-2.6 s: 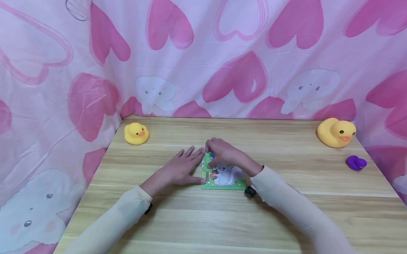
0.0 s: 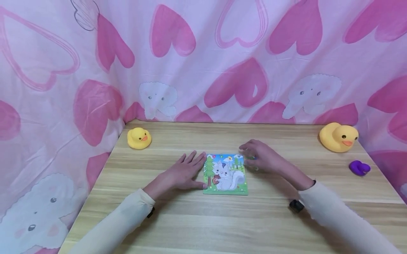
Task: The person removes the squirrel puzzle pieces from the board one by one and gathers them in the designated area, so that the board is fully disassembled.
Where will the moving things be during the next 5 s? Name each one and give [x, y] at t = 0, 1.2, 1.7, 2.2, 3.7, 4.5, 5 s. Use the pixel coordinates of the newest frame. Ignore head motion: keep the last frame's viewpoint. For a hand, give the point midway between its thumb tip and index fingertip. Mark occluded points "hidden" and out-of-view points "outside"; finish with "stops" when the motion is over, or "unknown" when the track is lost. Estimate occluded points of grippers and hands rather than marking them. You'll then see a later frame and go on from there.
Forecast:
puzzle edge piece with blue sky and squirrel ear: [225, 160] [223, 160] [223, 160] [224, 160] [268, 158] [270, 162] [272, 162]
right hand: [243, 158] [223, 166] [222, 165] [222, 164] [270, 160] [272, 163] [248, 163]

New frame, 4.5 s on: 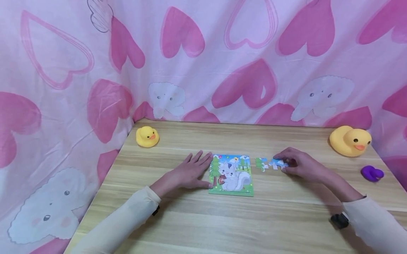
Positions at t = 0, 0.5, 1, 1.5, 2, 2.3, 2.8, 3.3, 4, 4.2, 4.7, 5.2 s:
puzzle corner piece with sun and small trees: [244, 162] [244, 162] [244, 162] [242, 163] [242, 163] [241, 163] [241, 164] [259, 159] [295, 165] stops
right hand: [280, 165] [254, 164] [243, 169] [241, 168] [240, 166] [239, 167] [243, 165] [261, 160] [299, 166] [298, 167] [280, 162] [235, 167]

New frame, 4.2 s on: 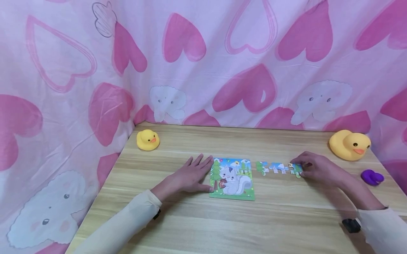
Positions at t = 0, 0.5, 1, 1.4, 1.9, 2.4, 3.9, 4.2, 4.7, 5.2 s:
puzzle edge piece with tree and squirrel face: [220, 176] [220, 176] [220, 176] [220, 176] [220, 176] [220, 175] [220, 174] [220, 174] [220, 173] [249, 173]
right hand: [298, 170] [280, 165] [236, 170] [222, 179] [221, 179] [221, 178] [222, 177] [222, 178] [223, 177] [251, 178]

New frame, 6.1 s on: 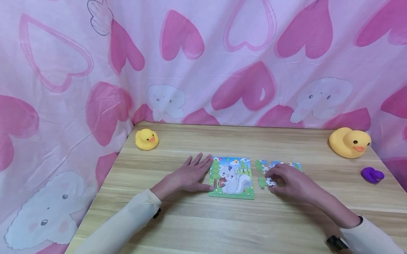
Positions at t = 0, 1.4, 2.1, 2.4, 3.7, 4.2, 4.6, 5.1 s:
puzzle center piece with white squirrel body: [231, 177] [231, 177] [232, 177] [231, 177] [272, 181] [284, 186] stops
right hand: [270, 185] [232, 178] [232, 176] [232, 176] [274, 181] [285, 187] [285, 185] [264, 178]

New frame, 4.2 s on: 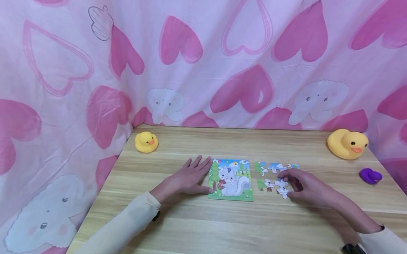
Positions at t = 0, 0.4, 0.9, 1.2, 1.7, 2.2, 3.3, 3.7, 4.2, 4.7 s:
puzzle edge piece with squirrel tail: [244, 179] [244, 179] [244, 179] [244, 179] [243, 178] [243, 178] [243, 178] [243, 178] [241, 177] [261, 171]
right hand: [284, 188] [284, 186] [263, 180] [249, 181] [242, 180] [239, 181] [242, 179] [241, 181] [241, 180] [263, 174]

